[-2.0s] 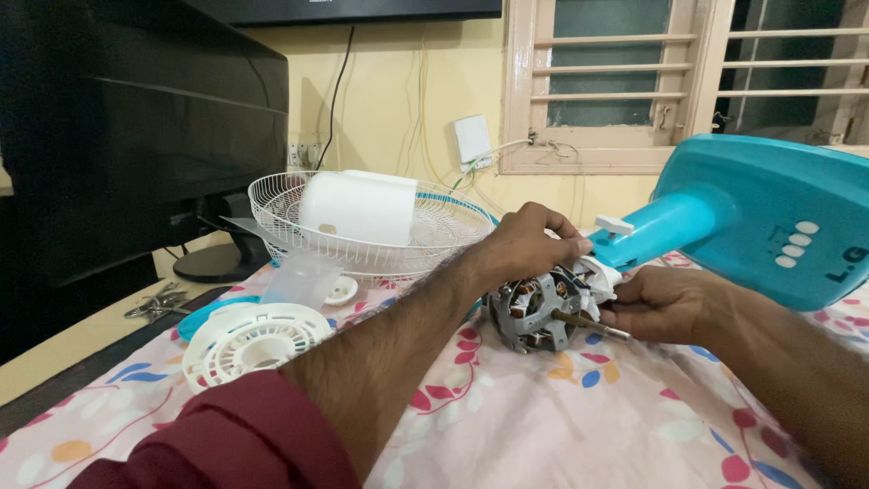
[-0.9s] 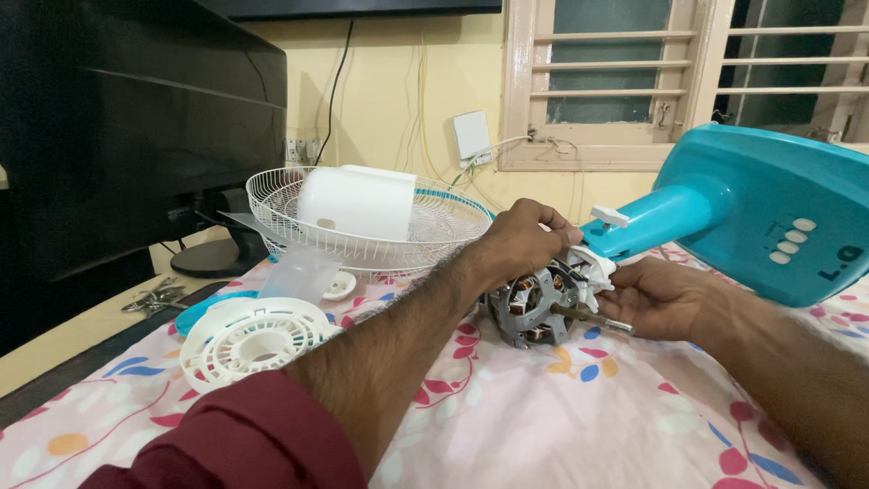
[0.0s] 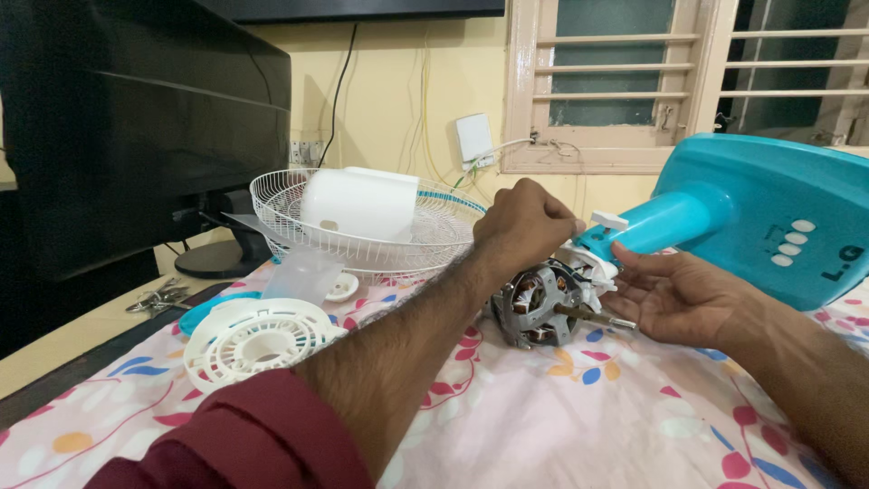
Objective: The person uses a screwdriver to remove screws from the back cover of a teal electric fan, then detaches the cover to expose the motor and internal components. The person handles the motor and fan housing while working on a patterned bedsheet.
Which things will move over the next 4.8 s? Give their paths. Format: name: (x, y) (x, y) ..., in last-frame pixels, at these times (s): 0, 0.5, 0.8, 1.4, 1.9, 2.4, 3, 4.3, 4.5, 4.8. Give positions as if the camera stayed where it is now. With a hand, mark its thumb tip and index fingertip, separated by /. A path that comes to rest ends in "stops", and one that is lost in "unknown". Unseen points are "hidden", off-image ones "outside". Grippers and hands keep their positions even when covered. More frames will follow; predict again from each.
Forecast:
left hand: (580, 230)/(570, 229) (581, 235)/(575, 231) (579, 240)/(572, 234) (573, 240)/(566, 238) (553, 239)/(552, 241) (560, 257)/(557, 257) (569, 262)/(563, 261) (576, 247)/(567, 258) stops
right hand: (619, 246)/(614, 251) (620, 244)/(605, 255) (638, 270)/(613, 273) (604, 304)/(613, 289) (657, 281)/(659, 293) (675, 276)/(667, 274) (647, 277)/(639, 280) (634, 259)/(626, 272) stops

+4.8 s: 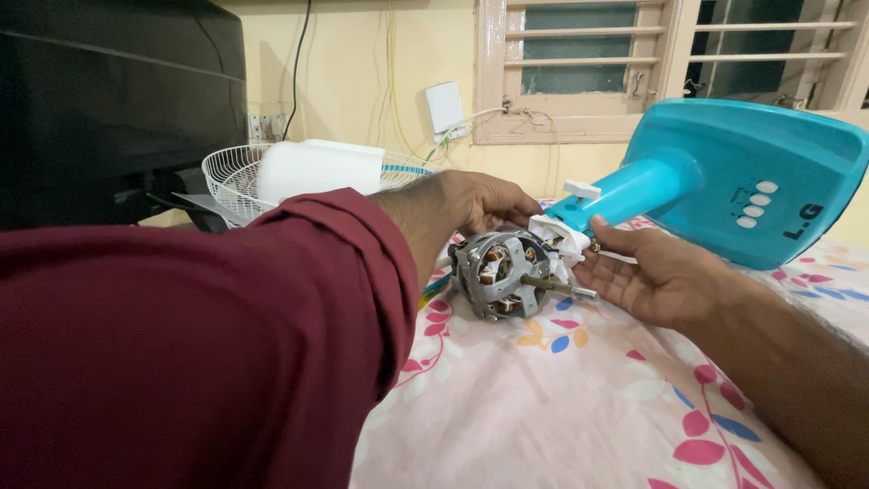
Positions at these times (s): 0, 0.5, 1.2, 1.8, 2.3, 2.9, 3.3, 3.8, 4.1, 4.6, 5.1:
teal table fan with exposed motor: (653, 181) (653, 179) (641, 187) (691, 156) (706, 158) (703, 167) (694, 168) (673, 170) (663, 166) (650, 169) (644, 184)
yellow screwdriver: (426, 297) (426, 297) (426, 297) (426, 297) (426, 297) (426, 297) (426, 297) (426, 297) (426, 297) (426, 297) (388, 322)
small metal screw: (595, 246) (594, 243) hidden hidden (568, 197) (569, 198) (566, 198) hidden hidden hidden hidden
left hand: (545, 210)/(538, 221) (566, 188)/(557, 230) (565, 195)/(558, 222) (567, 195)/(546, 217) (571, 194)/(543, 212) (569, 194)/(538, 211) (564, 191)/(545, 213) (564, 190)/(553, 217) (565, 178)/(564, 218) (568, 202)/(564, 223) (569, 203)/(563, 230)
right hand: (599, 225)/(594, 233) (598, 222)/(594, 229) (640, 161)/(630, 166) (578, 197)/(574, 182) (574, 189)/(568, 179) (582, 191)/(569, 180) (578, 193)/(565, 182) (608, 217)/(572, 210) (597, 228)/(603, 197) (591, 234)/(579, 216) (428, 340)/(376, 318)

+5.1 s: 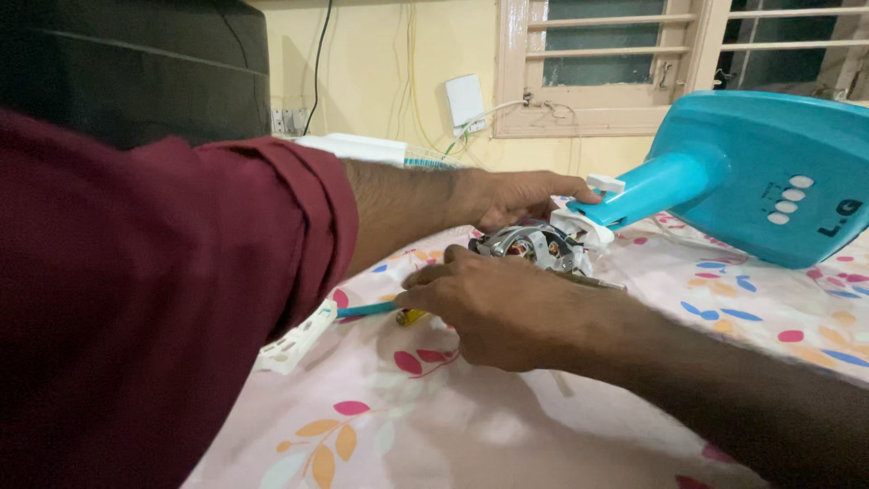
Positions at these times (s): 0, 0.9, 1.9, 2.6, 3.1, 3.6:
yellow screwdriver: (411, 315) (654, 124) (619, 140) (609, 145) (607, 148) (606, 152)
right hand: (450, 336)/(397, 313) (694, 73)/(684, 51) (645, 111)/(638, 91) (616, 99)/(607, 83) (612, 102)/(602, 87) (600, 111)/(607, 100)

